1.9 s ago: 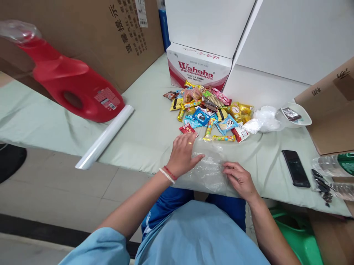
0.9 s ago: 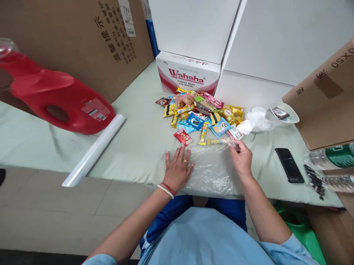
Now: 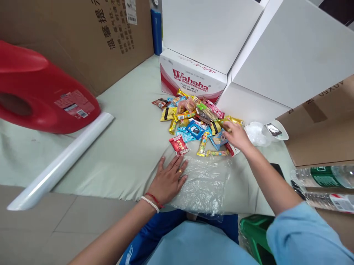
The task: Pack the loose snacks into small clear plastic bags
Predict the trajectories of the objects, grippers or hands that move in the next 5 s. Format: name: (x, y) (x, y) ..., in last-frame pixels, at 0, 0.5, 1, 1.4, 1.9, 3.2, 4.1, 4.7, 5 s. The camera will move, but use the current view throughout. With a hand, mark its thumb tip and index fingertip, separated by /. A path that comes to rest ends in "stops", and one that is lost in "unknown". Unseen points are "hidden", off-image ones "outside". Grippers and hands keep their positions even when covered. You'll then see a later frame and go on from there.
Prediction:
clear plastic bag: (204, 184) (204, 184) (204, 184) (204, 184) (204, 184) (204, 184) (198, 190) (198, 178) (197, 176)
pink wafer packet: (215, 110) (224, 108) (199, 180) stops
pink and white wafer packet: hidden hidden (209, 110) (215, 110) (210, 134) (194, 171) (198, 176) stops
left hand: (186, 175)/(189, 162) (186, 176)/(189, 163) (186, 176)/(189, 163) (187, 175)/(188, 161) (187, 175)/(187, 160) (186, 181)/(184, 164) (169, 199)/(181, 193) (177, 195)/(179, 185) (175, 196)/(175, 197)
right hand: (223, 132)/(220, 125) (227, 112)/(226, 108) (203, 179)/(197, 171) (216, 119)/(219, 109) (215, 131)/(211, 129) (195, 180)/(197, 160) (223, 211)/(213, 207) (221, 171)/(220, 173) (220, 170)/(220, 172)

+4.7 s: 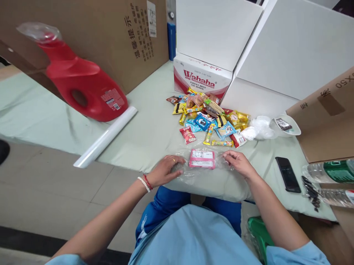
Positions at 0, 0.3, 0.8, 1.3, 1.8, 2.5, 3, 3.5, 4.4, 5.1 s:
clear plastic bag: (202, 162) (202, 161) (202, 157) (202, 155) (201, 154) (192, 155) (206, 161) (208, 160) (209, 160) (293, 140)
pink wafer packet: (202, 163) (202, 163) (201, 160) (201, 161) (201, 161) (191, 157) (205, 164) (203, 161) (209, 159) (292, 142)
pink and white wafer packet: (202, 158) (202, 158) (202, 156) (201, 157) (201, 157) (192, 154) (205, 161) (203, 159) (209, 157) (293, 139)
left hand: (184, 172)/(186, 165) (182, 172)/(182, 175) (181, 147)/(180, 151) (182, 149)/(187, 143) (189, 146)/(189, 143) (190, 146)/(191, 148) (200, 159)/(204, 159) (203, 168)/(206, 163) (207, 167)/(209, 160) (191, 165)/(194, 160)
right hand: (223, 154)/(223, 158) (222, 154)/(223, 158) (224, 155)/(225, 160) (204, 144)/(205, 134) (203, 134)/(207, 139) (196, 164)/(189, 162) (214, 171)/(210, 163) (223, 167)/(222, 167) (216, 160)/(213, 163) (301, 140)/(302, 142)

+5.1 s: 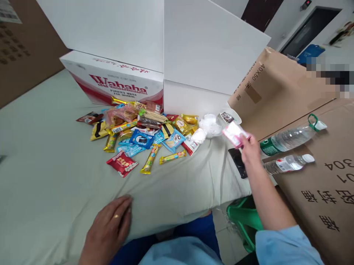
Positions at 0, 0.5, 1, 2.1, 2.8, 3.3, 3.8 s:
clear plastic bag: (235, 135) (229, 114) (228, 111) (225, 120) stops
pink wafer packet: (235, 136) (229, 116) (228, 112) (226, 121) stops
pink and white wafer packet: (235, 133) (229, 114) (228, 110) (225, 119) stops
clear plastic bag: hidden hidden hidden (121, 213) (158, 207) (155, 204) (136, 183)
right hand: (240, 133)/(242, 134) (234, 105)/(235, 107) (236, 109)/(234, 109) (185, 183)/(191, 181) (167, 199)/(173, 194) (161, 205)/(166, 190) unknown

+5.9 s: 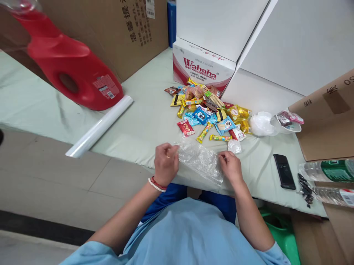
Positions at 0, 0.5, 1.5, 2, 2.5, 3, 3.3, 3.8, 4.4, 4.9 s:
clear plastic bag: (200, 159) (200, 153) (197, 151) (206, 155) (203, 163) (199, 165) stops
green-edged wafer stick packets: (214, 99) (214, 99) (214, 99) (214, 99) (214, 99) (214, 99) (213, 95) (202, 164) (205, 158) (203, 157)
left hand: (176, 154)/(177, 147) (209, 162)/(205, 166) (173, 143)/(168, 146) (185, 156)/(193, 156) (187, 158)/(188, 147) (177, 173)/(184, 148) (177, 174)/(184, 148) (178, 173)/(185, 148) (174, 172)/(183, 146) (173, 172)/(182, 146)
right hand: (220, 156)/(218, 157) (205, 176)/(202, 180) (224, 157)/(226, 160) (223, 156)/(223, 149) (228, 185)/(223, 185) (224, 108)/(223, 102) (219, 104)/(218, 99) (212, 166)/(203, 151) (206, 166)/(205, 153) (203, 163)/(202, 151)

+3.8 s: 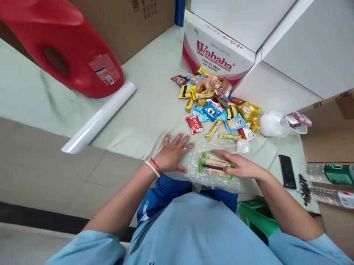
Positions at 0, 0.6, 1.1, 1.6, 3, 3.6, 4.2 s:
clear plastic bag: (209, 166) (209, 166) (209, 166) (209, 166) (214, 154) stops
green-edged wafer stick packets: (216, 165) (217, 158) (216, 156) stops
left hand: (187, 171)/(195, 145) (183, 170)/(192, 143) (182, 170)/(191, 143) (179, 173)/(190, 144) (191, 148)/(194, 142) (190, 143)/(188, 135) (204, 141)/(202, 126)
right hand: (225, 166)/(215, 150) (216, 165)/(216, 152) (214, 162)/(213, 149) (227, 192)/(220, 182) (229, 150)/(227, 137) (215, 134)/(212, 136) (215, 131)/(214, 136)

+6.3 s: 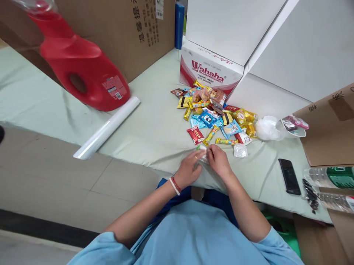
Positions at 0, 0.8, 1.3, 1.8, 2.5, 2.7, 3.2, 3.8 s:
clear plastic bag: (203, 154) (226, 170) hidden hidden (288, 123) (292, 123) stops
folded clear plastic bag: (240, 150) (240, 150) (240, 150) (240, 150) (240, 150) (240, 150) (222, 162) (219, 162)
green-edged wafer stick packets: (202, 153) (225, 170) hidden hidden (288, 123) (292, 123) stops
left hand: (200, 162)/(208, 153) (226, 198)/(234, 197) (194, 163)/(197, 161) (195, 162)/(199, 160) (194, 162)/(199, 161) (194, 163)/(198, 161) (207, 165)/(209, 165) (206, 165)/(201, 167)
right hand: (208, 150)/(206, 152) (237, 174)/(233, 168) unknown

